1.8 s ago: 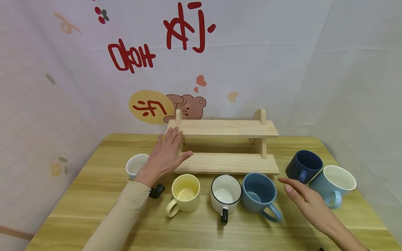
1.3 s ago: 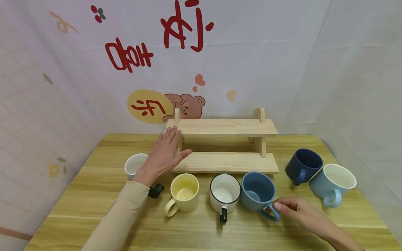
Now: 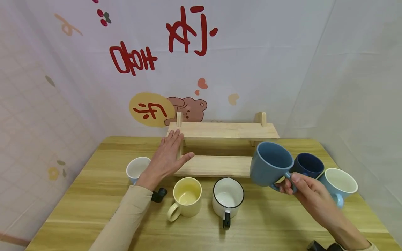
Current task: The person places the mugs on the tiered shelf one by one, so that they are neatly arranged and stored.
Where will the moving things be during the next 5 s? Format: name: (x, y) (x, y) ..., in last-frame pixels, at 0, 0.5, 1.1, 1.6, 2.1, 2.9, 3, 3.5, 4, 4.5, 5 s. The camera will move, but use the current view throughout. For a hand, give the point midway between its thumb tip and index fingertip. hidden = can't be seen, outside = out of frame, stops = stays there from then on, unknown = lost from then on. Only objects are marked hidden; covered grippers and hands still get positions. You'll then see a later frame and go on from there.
steel blue mug: (271, 164) (268, 133) (260, 121) (258, 119) stops
right hand: (293, 186) (282, 151) (269, 133) (264, 126) (261, 126) (269, 129) (271, 132) (266, 165) (258, 197) (245, 217) (237, 225)

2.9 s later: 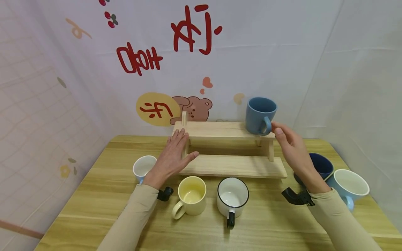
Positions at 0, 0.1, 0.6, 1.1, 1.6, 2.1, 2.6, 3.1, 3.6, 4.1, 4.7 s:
white mug with black rim and handle: (232, 197) (232, 197) (232, 197) (232, 197) (232, 197) (232, 197) (233, 196) (235, 197) (236, 195) (238, 184) (238, 170)
right hand: (275, 127) (277, 130) (272, 163) (264, 196) (251, 216) (242, 224) (234, 225) (240, 226) (249, 217) (253, 208) (252, 195)

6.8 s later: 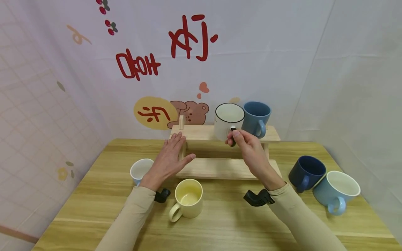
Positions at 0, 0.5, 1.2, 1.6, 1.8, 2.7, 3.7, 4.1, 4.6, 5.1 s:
yellow mug: (188, 198) (188, 198) (188, 198) (188, 198) (188, 198) (188, 198) (188, 198) (189, 198) (189, 197) (187, 186)
right hand: (231, 136) (227, 131) (225, 129) (223, 130) (227, 133) (251, 180) (255, 185) stops

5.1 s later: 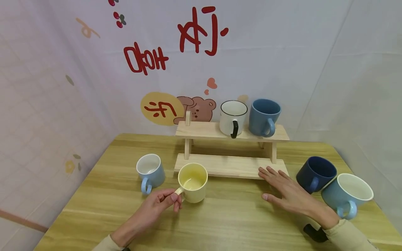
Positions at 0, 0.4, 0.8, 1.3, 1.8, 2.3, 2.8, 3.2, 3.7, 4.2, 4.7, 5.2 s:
yellow mug: (193, 183) (195, 162) (200, 133) (202, 119) stops
left hand: (178, 203) (183, 181) (192, 148) (199, 130) (203, 124) (205, 127) (203, 126) (194, 133) (183, 149) (155, 161) (138, 169) (128, 177)

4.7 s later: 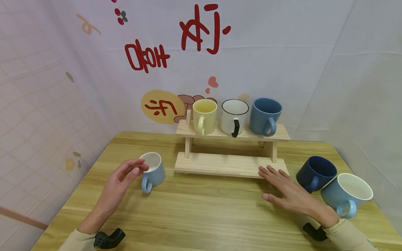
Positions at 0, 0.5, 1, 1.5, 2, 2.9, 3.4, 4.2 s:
small light blue mug: (153, 169) (153, 169) (153, 169) (152, 169) (150, 169) (163, 161) (183, 160) (199, 154)
left hand: (139, 167) (129, 175) (136, 183) (147, 184) (145, 183) (155, 182) (176, 179) (195, 171)

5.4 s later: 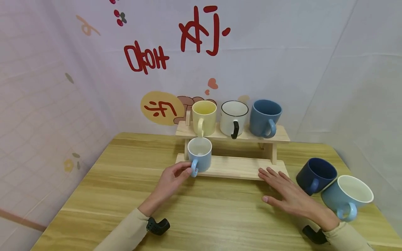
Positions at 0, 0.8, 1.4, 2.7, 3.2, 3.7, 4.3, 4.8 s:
dark navy mug: (317, 175) (317, 175) (317, 175) (317, 175) (316, 174) (315, 174) (314, 171) (319, 166)
left hand: (193, 169) (183, 174) stops
right hand: (262, 188) (262, 186) (301, 178) (319, 192) (311, 184) (308, 183) (312, 181) (317, 180)

